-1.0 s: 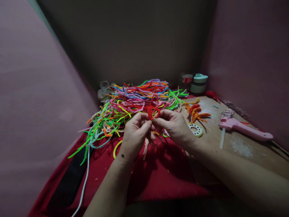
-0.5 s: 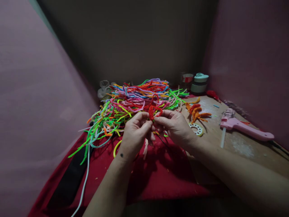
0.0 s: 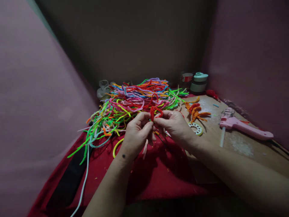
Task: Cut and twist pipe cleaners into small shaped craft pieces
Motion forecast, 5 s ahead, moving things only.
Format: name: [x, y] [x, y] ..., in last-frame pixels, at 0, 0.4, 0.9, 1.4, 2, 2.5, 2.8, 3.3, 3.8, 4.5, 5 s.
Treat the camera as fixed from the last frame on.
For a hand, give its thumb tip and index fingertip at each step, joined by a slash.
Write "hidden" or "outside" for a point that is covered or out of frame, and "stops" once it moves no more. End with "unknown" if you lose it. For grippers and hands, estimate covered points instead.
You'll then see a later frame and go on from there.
red pipe cleaner craft piece: [154, 112] [151, 112] [152, 112] [156, 115] [154, 117] [156, 115] [153, 115] [151, 123] [150, 128] [149, 128] [150, 125]
left hand: [155, 123]/[154, 119] [153, 121]/[152, 118] [155, 122]/[154, 120] [152, 120]/[152, 123] [148, 122]/[147, 125] [157, 123]/[153, 120] [155, 123]/[149, 115] [150, 121]/[151, 122] [149, 125]/[149, 128] [149, 123]/[148, 127] [155, 124]/[150, 128]
right hand: [154, 120]/[157, 123] [156, 114]/[158, 117] [155, 118]/[159, 119] [154, 120]/[156, 120] [153, 120]/[153, 122] [154, 118]/[155, 120] [152, 120]/[155, 122] [152, 129]/[150, 133] [151, 132]/[150, 135] [153, 128]/[148, 131] [154, 126]/[151, 130]

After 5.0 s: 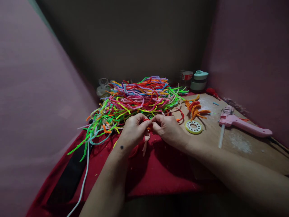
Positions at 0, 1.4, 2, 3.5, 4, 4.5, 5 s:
red pipe cleaner craft piece: [149, 122] [151, 123] [151, 122] [152, 119] [151, 122] [150, 119] [149, 114]
left hand: [155, 121]/[150, 125] [151, 122]/[151, 124] [152, 118]/[150, 121] [153, 118]/[150, 123] [153, 118]/[151, 118] [152, 118]/[149, 121] [145, 110]/[146, 116]
right hand: [154, 124]/[151, 128] [150, 130]/[150, 133] [147, 127]/[152, 132] [148, 128]/[152, 129] [149, 128]/[153, 130] [147, 129]/[151, 132] [149, 121]/[152, 124]

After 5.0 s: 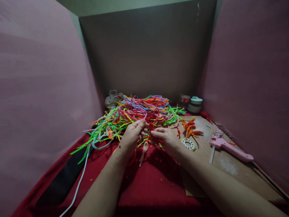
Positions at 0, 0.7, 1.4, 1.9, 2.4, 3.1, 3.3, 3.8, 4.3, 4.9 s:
red pipe cleaner craft piece: [151, 127] [155, 124] [153, 129] [154, 126] [157, 124] stops
scissors with red and yellow handles: [133, 157] [133, 157] [133, 157] [133, 157] [133, 157] [133, 157] [133, 157] [133, 157] [128, 148] [127, 148]
left hand: [149, 122]/[148, 128] [154, 131]/[152, 136] [153, 128]/[152, 133] [155, 132]/[150, 135] [152, 130]/[152, 134] [152, 132]/[154, 133] [152, 132]/[153, 134] [142, 137]/[140, 136] [123, 154]/[123, 147] [122, 157]/[126, 146]
right hand: [151, 132]/[153, 136] [153, 129]/[154, 133] [149, 134]/[154, 142] [153, 130]/[155, 135] [155, 128]/[159, 133] [155, 127]/[157, 132] [155, 128]/[156, 130] [155, 127]/[156, 130] [156, 127]/[159, 131] [155, 129]/[158, 133]

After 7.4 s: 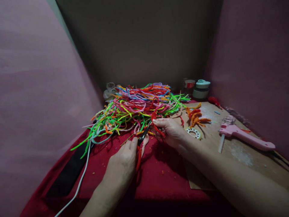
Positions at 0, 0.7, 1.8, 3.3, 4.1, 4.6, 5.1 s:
scissors with red and yellow handles: [140, 141] [139, 141] [143, 141] [144, 140] [127, 132] [119, 141] [119, 141]
left hand: [133, 151]/[138, 140] [131, 151]/[136, 140] [139, 152]/[142, 140] [142, 149]/[143, 140] [128, 134]/[128, 131] [143, 129]/[142, 132] [158, 123]/[157, 124]
right hand: [152, 121]/[157, 126] [151, 121]/[156, 125] [152, 120]/[158, 126] [152, 120]/[159, 125] [149, 122]/[152, 126] [150, 122]/[155, 129] [155, 115]/[157, 117]

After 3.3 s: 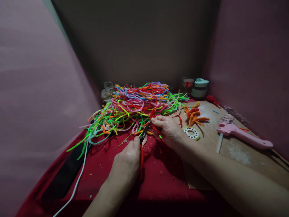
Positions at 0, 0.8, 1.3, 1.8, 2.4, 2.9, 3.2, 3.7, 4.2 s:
red pipe cleaner craft piece: [153, 115] [150, 116] [151, 117] [155, 116] [155, 114] [155, 111] [152, 117] [146, 119] [145, 122]
scissors with red and yellow handles: [141, 140] [125, 132] [109, 145] stops
left hand: [140, 149]/[141, 140] [126, 134]/[125, 131] [141, 129]/[139, 132] [156, 122]/[155, 124] [159, 127]/[157, 131] [151, 125]/[149, 123] [149, 128]/[148, 136] [146, 122]/[147, 124] [145, 123]/[146, 125]
right hand: [150, 119]/[157, 125] [147, 122]/[150, 126] [147, 122]/[153, 128] [153, 115]/[155, 117] [151, 119]/[153, 122] [152, 115]/[155, 121] [149, 121]/[152, 126] [144, 125]/[149, 131] [145, 130]/[144, 134]

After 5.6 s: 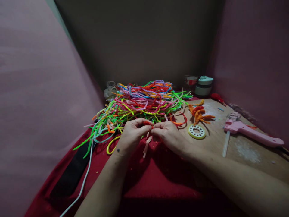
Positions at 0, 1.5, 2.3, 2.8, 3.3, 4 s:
red pipe cleaner craft piece: [151, 125] [150, 127] [155, 116] [159, 117] [156, 117] [152, 119]
left hand: [152, 127]/[153, 126] [150, 123]/[150, 125] [152, 124]/[152, 129] [151, 121]/[151, 121] [154, 125]/[152, 126] [154, 125]/[153, 132]
right hand: [154, 133]/[151, 138] [152, 133]/[154, 138] [153, 122]/[154, 123] [156, 122]/[158, 121] [156, 120]/[156, 121] [153, 119]/[154, 125]

